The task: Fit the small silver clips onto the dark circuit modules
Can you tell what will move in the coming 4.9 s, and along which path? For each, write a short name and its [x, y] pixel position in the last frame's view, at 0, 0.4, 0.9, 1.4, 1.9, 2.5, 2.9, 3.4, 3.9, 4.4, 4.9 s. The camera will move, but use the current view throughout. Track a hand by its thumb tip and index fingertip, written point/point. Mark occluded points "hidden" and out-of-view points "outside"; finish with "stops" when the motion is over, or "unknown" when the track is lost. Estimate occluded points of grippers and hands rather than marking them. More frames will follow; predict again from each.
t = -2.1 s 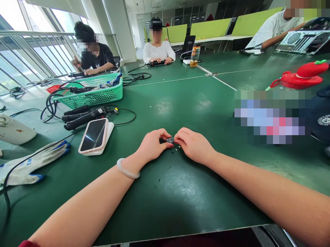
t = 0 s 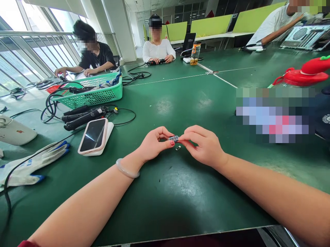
dark circuit module: [174, 139] [171, 136] [170, 135] [172, 139] [173, 143] [174, 140] [173, 139] [153, 135] hidden hidden hidden
left hand: [177, 143]/[171, 139] [174, 140]/[169, 136] [173, 141]/[168, 136] [174, 143]/[171, 139] [177, 149]/[173, 143] [176, 146]/[173, 140] [176, 141]/[176, 136] [155, 137]/[158, 134] [130, 134]/[133, 133] [132, 126]/[136, 124] [171, 135]/[176, 131]
right hand: [181, 139]/[177, 142] [180, 140]/[176, 134] [179, 150]/[179, 152] [182, 146]/[182, 148] [180, 140]/[178, 143] [180, 140]/[178, 140] [176, 143]/[178, 141] [177, 141]/[179, 140] [185, 132]/[184, 134] [183, 135]/[183, 138] [177, 146]/[173, 142]

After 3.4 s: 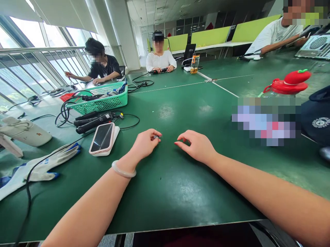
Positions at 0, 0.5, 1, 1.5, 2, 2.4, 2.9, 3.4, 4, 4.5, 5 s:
dark circuit module: hidden hidden hidden hidden hidden [167, 136] [174, 140] [176, 142] [175, 142] [175, 142] [167, 138]
left hand: [157, 140]/[160, 136] [135, 137]/[138, 135] [137, 130]/[140, 127] [172, 137]/[176, 134] [165, 135]/[169, 135] [167, 139]/[172, 134] [175, 145]/[177, 136] [176, 146]/[180, 136] [175, 146]/[180, 136] [175, 146]/[180, 136] [170, 141]/[170, 136]
right hand: [177, 142]/[179, 142] [184, 135]/[183, 137] [182, 137]/[183, 141] [177, 147]/[174, 144] [173, 151]/[167, 147] [176, 146]/[176, 148] [179, 137]/[181, 140] [180, 141]/[182, 146] [178, 141]/[179, 146] [177, 142]/[180, 146] [180, 142]/[179, 145]

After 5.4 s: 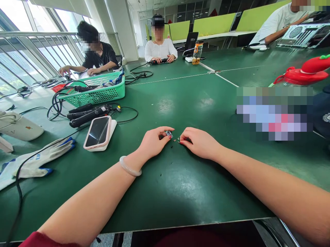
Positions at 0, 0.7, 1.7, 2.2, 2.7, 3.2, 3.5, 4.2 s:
dark circuit module: [169, 133] [173, 139] [168, 136] [171, 138] [166, 130] [169, 133] [169, 133] [173, 134]
left hand: [171, 136]/[173, 131] [176, 144]/[175, 137] [171, 141]/[169, 134] [175, 143]/[174, 137] [171, 133]/[167, 129] [172, 138]/[167, 132] [174, 139]/[167, 134] [179, 140]/[171, 135]
right hand: [181, 141]/[182, 143] [179, 140]/[177, 141] [178, 138]/[178, 141] [177, 138]/[175, 140] [173, 146]/[173, 147] [173, 148]/[174, 150] [178, 137]/[175, 139] [180, 136]/[176, 136]

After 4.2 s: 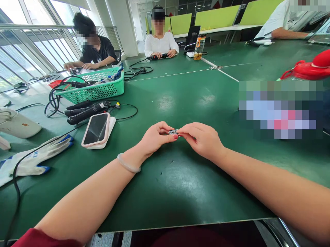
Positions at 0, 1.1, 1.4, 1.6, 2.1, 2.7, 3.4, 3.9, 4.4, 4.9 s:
dark circuit module: [174, 132] [174, 134] [173, 135] [175, 135] [174, 138] [175, 135] [146, 125] hidden hidden hidden
dark circuit module: hidden hidden hidden hidden hidden hidden hidden hidden [139, 123] [153, 127]
left hand: [180, 138]/[171, 133] [178, 139]/[173, 133] [178, 141]/[173, 133] [179, 142]/[173, 134] [181, 146]/[173, 138] [179, 139]/[176, 132] [149, 129]/[153, 124] [132, 130]/[133, 128] [145, 125]/[146, 122] [172, 132]/[177, 130]
right hand: [181, 133]/[177, 134] [181, 138]/[181, 141] [187, 135]/[186, 137] [188, 133]/[187, 138] [181, 136]/[179, 139] [179, 137]/[180, 136] [180, 135]/[183, 135] [183, 129]/[187, 135] [180, 134]/[182, 138] [174, 145]/[172, 142]

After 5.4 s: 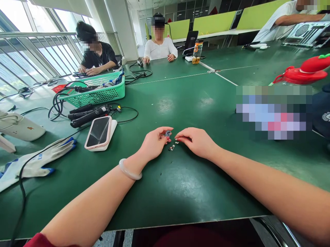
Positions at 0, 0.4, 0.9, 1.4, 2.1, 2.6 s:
dark circuit module: [168, 134] [175, 137] [176, 140] [167, 132] [173, 139] [174, 138]
left hand: [168, 138]/[173, 130] [175, 143]/[179, 132] [176, 145]/[182, 130] [170, 137]/[171, 131] [177, 144]/[176, 138] [177, 144]/[174, 137]
right hand: [178, 138]/[174, 141] [179, 137]/[178, 134] [180, 138]/[179, 135] [178, 143]/[178, 145] [179, 139]/[177, 143] [177, 140]/[177, 137]

